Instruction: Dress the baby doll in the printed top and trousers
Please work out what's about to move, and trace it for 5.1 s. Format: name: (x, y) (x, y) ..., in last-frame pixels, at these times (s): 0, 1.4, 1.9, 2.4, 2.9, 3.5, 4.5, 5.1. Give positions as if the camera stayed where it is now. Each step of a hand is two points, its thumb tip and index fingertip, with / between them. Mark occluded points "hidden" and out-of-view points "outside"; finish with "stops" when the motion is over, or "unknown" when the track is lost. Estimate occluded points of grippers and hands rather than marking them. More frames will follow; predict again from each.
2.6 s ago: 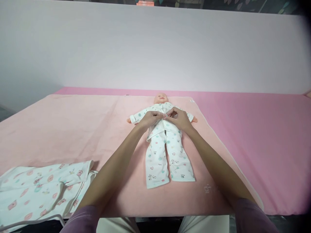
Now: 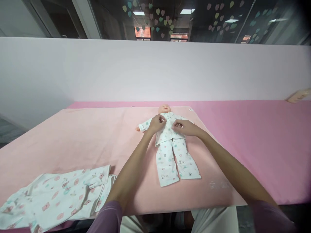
left hand: (166, 121)/(164, 120) (171, 117)/(166, 121) (169, 118)/(166, 121) stops
right hand: (173, 127)/(173, 128) (172, 118)/(172, 118) (170, 118)/(172, 117) stops

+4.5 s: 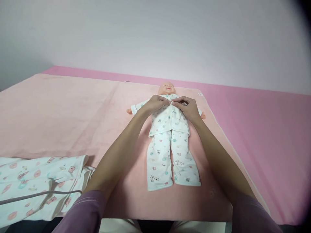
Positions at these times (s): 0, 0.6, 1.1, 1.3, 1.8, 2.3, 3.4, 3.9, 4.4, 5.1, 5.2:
left hand: (170, 104)/(164, 107) (171, 104)/(167, 107) (172, 103)/(168, 106) (172, 102)/(168, 105) (172, 102)/(169, 106) (171, 104)/(169, 105) (169, 94)/(170, 95) (170, 93)/(169, 98) (169, 93)/(167, 94) (168, 97)/(162, 97) (168, 97)/(161, 97)
right hand: (172, 103)/(173, 102) (172, 103)/(173, 102) (170, 104)/(175, 103) (171, 104)/(175, 105) (173, 101)/(174, 105) (173, 100)/(173, 106) (170, 95)/(172, 95) stops

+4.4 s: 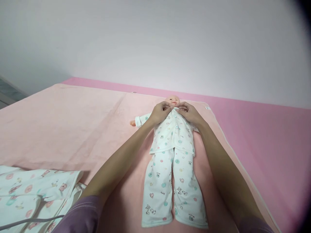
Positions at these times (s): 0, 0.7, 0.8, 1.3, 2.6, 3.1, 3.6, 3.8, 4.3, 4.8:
printed baby trousers: (173, 185) (173, 185) (173, 185) (173, 185) (173, 185) (173, 185) (173, 185) (174, 179) (174, 190) (173, 193)
left hand: (174, 107)/(172, 107) (174, 111)/(167, 110) (173, 110)/(166, 110) (135, 118)/(138, 117) unknown
right hand: (176, 110)/(176, 107) (174, 110)/(176, 108) (175, 110)/(177, 108) (213, 129)/(210, 125) (207, 133)/(206, 129) (205, 133)/(207, 134) (194, 163)/(196, 156) (194, 157)/(196, 161) outside/(182, 220) outside

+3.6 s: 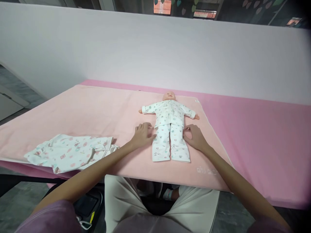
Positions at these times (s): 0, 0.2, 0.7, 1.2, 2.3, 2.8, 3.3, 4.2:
left hand: (154, 132)/(151, 127) (156, 128)/(154, 130) (158, 160)/(154, 152) (150, 165)/(150, 161) (168, 147)/(165, 150) (172, 110)/(164, 113) stops
right hand: (183, 133)/(185, 129) (183, 130)/(184, 133) (174, 162)/(174, 156) (174, 164)/(173, 163) (190, 160)/(191, 158) (170, 112)/(173, 114) (170, 113)/(172, 115) (172, 112)/(173, 113)

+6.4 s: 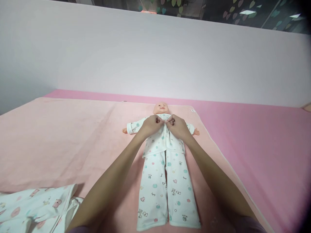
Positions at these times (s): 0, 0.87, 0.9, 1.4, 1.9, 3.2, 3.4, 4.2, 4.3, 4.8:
printed baby top: (164, 133) (164, 132) (164, 133) (163, 133) (163, 133) (165, 134) (165, 132) (157, 147) stops
printed baby trousers: (167, 186) (167, 186) (167, 186) (167, 186) (167, 186) (167, 186) (167, 186) (167, 180) (168, 186) (169, 198)
left hand: (164, 122)/(160, 125) (162, 116)/(156, 118) (162, 116)/(156, 119) (163, 116)/(157, 119) (163, 114)/(157, 118) (161, 151)/(160, 147) (138, 134)/(137, 139) (164, 138)/(156, 129) (162, 149)/(154, 139) (163, 190)/(153, 165)
right hand: (166, 122)/(168, 124) (162, 116)/(164, 117) (162, 116)/(164, 117) (163, 115)/(165, 118) (164, 115)/(165, 116) (172, 148)/(171, 146) (194, 134)/(194, 139) (169, 134)/(174, 130) (172, 145)/(178, 140) (179, 188)/(181, 163)

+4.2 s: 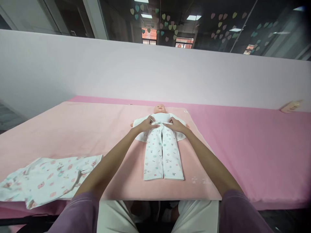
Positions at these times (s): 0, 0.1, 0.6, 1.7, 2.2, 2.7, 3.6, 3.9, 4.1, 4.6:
baby doll: (161, 124) (161, 124) (161, 124) (161, 124) (161, 124) (161, 124) (161, 124) (161, 124) (162, 131) (162, 130)
printed baby top: (161, 121) (161, 121) (161, 121) (161, 121) (161, 121) (161, 121) (161, 121) (161, 121) (157, 130) (158, 127)
printed baby trousers: (162, 151) (163, 154) (163, 160) (170, 205) (183, 174) (194, 150) (92, 146) (81, 145) stops
left hand: (161, 127)/(155, 122) (159, 134)/(154, 129) (159, 157)/(153, 145) (160, 216)/(148, 202) (168, 120)/(158, 108) (206, 87)/(187, 102) unknown
right hand: (164, 125)/(169, 123) (166, 131)/(171, 129) (170, 157)/(173, 145) (179, 217)/(186, 199) (225, 133)/(223, 121) (213, 88)/(213, 99) (185, 130)/(185, 127) (163, 128)/(163, 125) (155, 123)/(155, 119) (150, 123)/(150, 119)

